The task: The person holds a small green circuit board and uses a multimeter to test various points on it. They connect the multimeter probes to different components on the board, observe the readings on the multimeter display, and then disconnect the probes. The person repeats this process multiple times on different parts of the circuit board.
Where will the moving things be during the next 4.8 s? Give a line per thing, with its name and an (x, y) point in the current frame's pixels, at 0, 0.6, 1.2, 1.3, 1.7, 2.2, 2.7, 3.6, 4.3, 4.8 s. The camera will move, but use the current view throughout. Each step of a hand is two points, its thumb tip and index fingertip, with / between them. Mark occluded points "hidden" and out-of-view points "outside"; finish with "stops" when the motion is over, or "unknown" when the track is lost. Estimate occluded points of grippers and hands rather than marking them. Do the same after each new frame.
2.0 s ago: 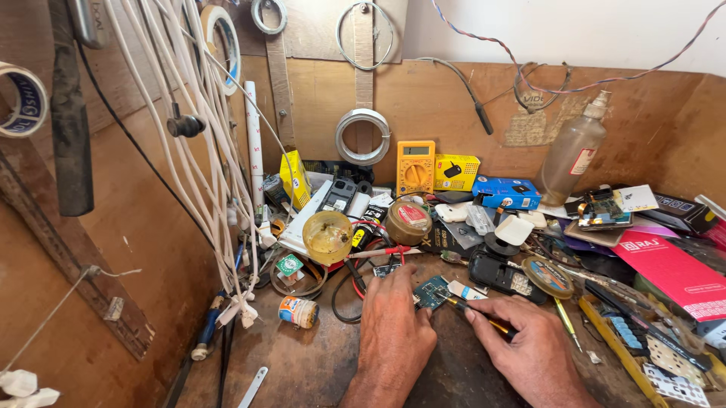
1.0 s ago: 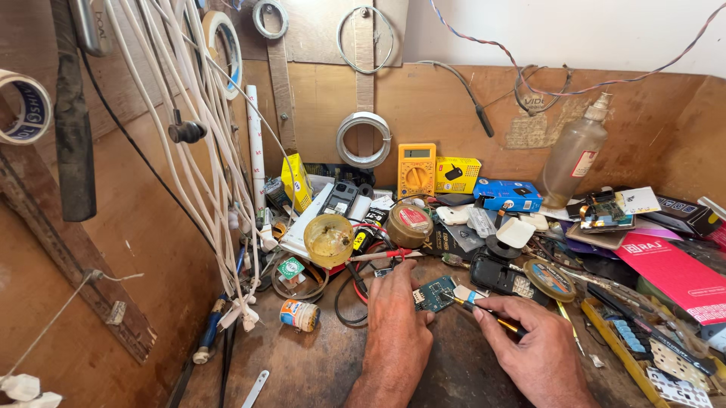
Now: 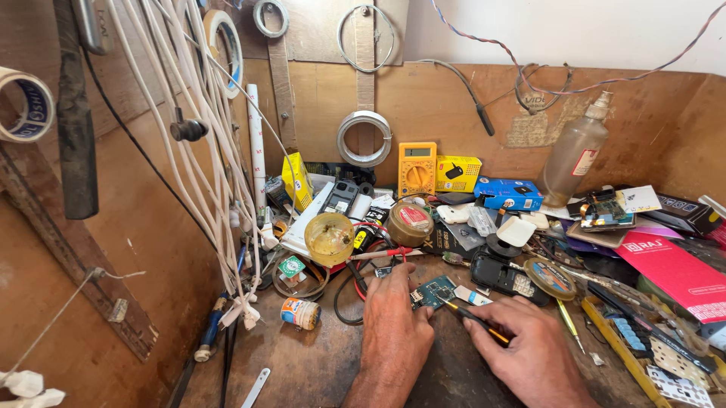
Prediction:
thin black and yellow hand tool: (473, 320) (474, 316) (477, 316) (469, 318) (467, 316) (478, 314) (475, 313) (471, 313) stops
right hand: (471, 326)/(475, 308) (471, 324)/(475, 307) (470, 325)/(475, 311) (468, 328)/(472, 310) (465, 325)/(469, 308) (471, 317)/(482, 307) (467, 318)/(477, 308) (460, 312)/(465, 294) (460, 312)/(463, 296) (460, 315)/(468, 299)

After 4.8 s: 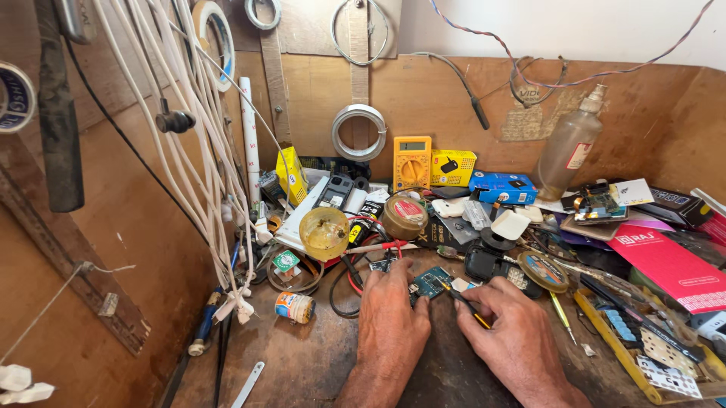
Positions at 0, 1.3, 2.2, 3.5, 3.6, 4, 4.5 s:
thin black and yellow hand tool: (465, 304) (462, 314) (467, 306) (467, 309) (465, 310) (464, 310) (486, 311)
right hand: (456, 308)/(464, 293) (455, 321)/(466, 305) (465, 314)/(470, 292) (463, 315)/(467, 298) (460, 315)/(466, 297) (458, 310)/(466, 302) (475, 304)/(480, 297)

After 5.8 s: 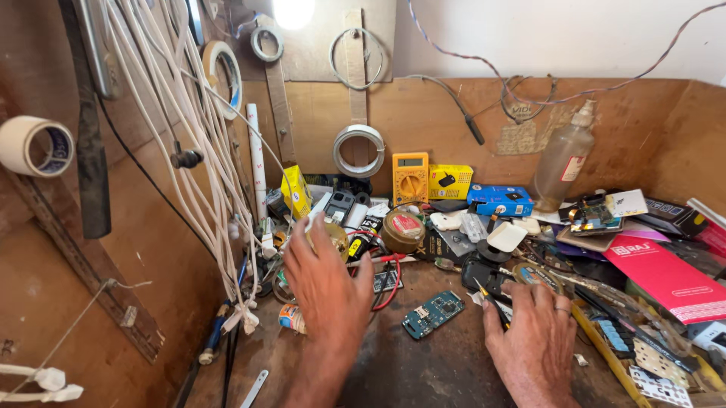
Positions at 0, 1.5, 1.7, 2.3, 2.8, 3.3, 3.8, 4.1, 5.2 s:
round translucent yellow container: (330, 238) (260, 267) stops
red multimeter probe: (383, 260) (383, 260) (385, 260) (362, 266) (410, 287) (401, 285) (479, 263) (476, 279) (483, 281)
black multimeter probe: hidden hidden hidden (324, 244) (372, 256) (365, 253) (388, 264) (390, 277) (391, 278)
left hand: (366, 257)/(317, 218) (348, 278)/(324, 267) (370, 262)/(343, 273) (339, 242)/(339, 262) (374, 242)/(394, 251) (375, 259)/(389, 262) (400, 271)/(405, 270) (405, 284)/(400, 273) (406, 285)/(396, 279)
right hand: (487, 308)/(511, 290) (488, 309)/(505, 296) (489, 309)/(506, 297) (490, 308)/(506, 296) (470, 300)/(484, 289) (418, 306)/(417, 284) (463, 287)/(457, 283) (456, 301)/(453, 287) (459, 297)/(457, 289)

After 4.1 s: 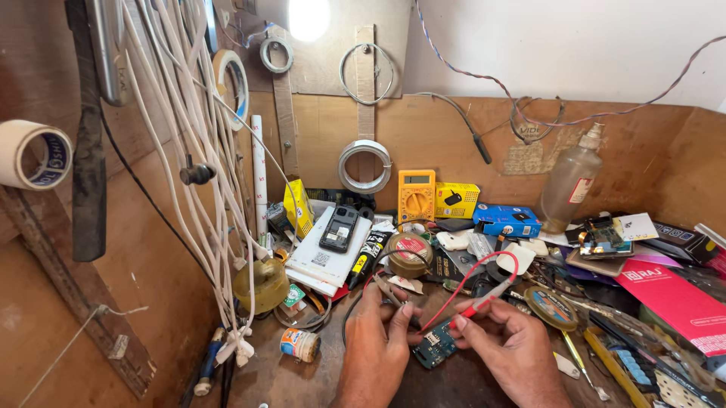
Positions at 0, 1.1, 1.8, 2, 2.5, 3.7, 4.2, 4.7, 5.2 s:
red multimeter probe: (482, 301) (490, 304) (503, 303) (505, 306) (498, 309) stops
right hand: (462, 325)/(458, 310) (465, 321)/(463, 312) (483, 316)/(484, 309) (485, 316)/(484, 311) (479, 320)/(479, 313) (473, 324)/(472, 316) stops

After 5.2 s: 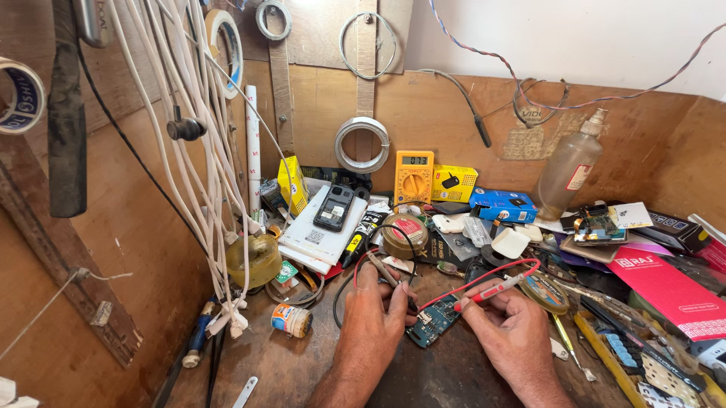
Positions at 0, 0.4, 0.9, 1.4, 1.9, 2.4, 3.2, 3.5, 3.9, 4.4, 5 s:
red multimeter probe: (488, 292) (495, 288) (432, 312) (413, 298) (388, 287) (388, 275) (402, 276) (403, 278) (403, 270) (394, 283) (392, 283)
black multimeter probe: (390, 279) (390, 277) (416, 278) (429, 279) (468, 275) (476, 278) (473, 274) (476, 274) (475, 272) (474, 285) (472, 291)
left hand: (403, 285)/(396, 280) (404, 283)/(395, 277) (427, 293)/(434, 289) (429, 299)/(434, 287) (375, 275)/(351, 255) (398, 283)/(400, 276) (406, 294)/(394, 288) (408, 295)/(399, 290) (411, 293)/(406, 292) (413, 302)/(405, 292) (412, 300)/(403, 294)
right hand: (467, 305)/(467, 300) (473, 295)/(470, 290) (448, 307)/(442, 298) (437, 319)/(442, 309) (460, 301)/(458, 285) (462, 301)/(468, 295) (462, 298)/(472, 299) (462, 296)/(468, 295) (465, 292)/(467, 286) (457, 304)/(460, 291) (453, 310)/(456, 297)

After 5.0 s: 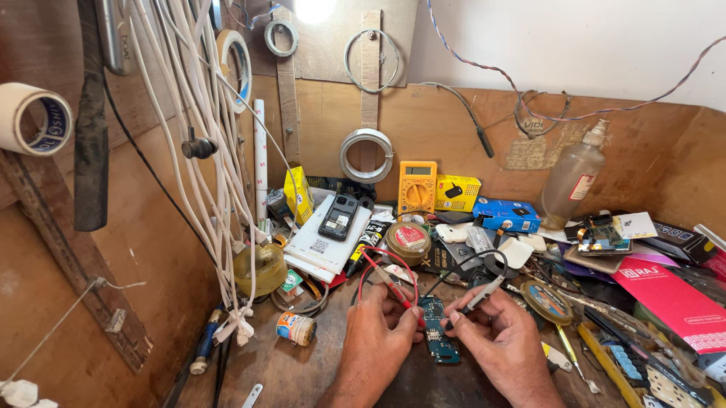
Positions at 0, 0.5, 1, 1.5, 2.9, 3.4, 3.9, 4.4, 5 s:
black multimeter probe: (476, 300) (476, 302) (493, 311) (499, 329) (498, 329) (505, 325) (500, 325) stops
right hand: (458, 319)/(461, 306) (456, 318)/(458, 307) (474, 329)/(471, 312) (476, 341)/(475, 332) (474, 340)/(474, 331) (480, 336)/(479, 328) (477, 338)/(476, 329) stops

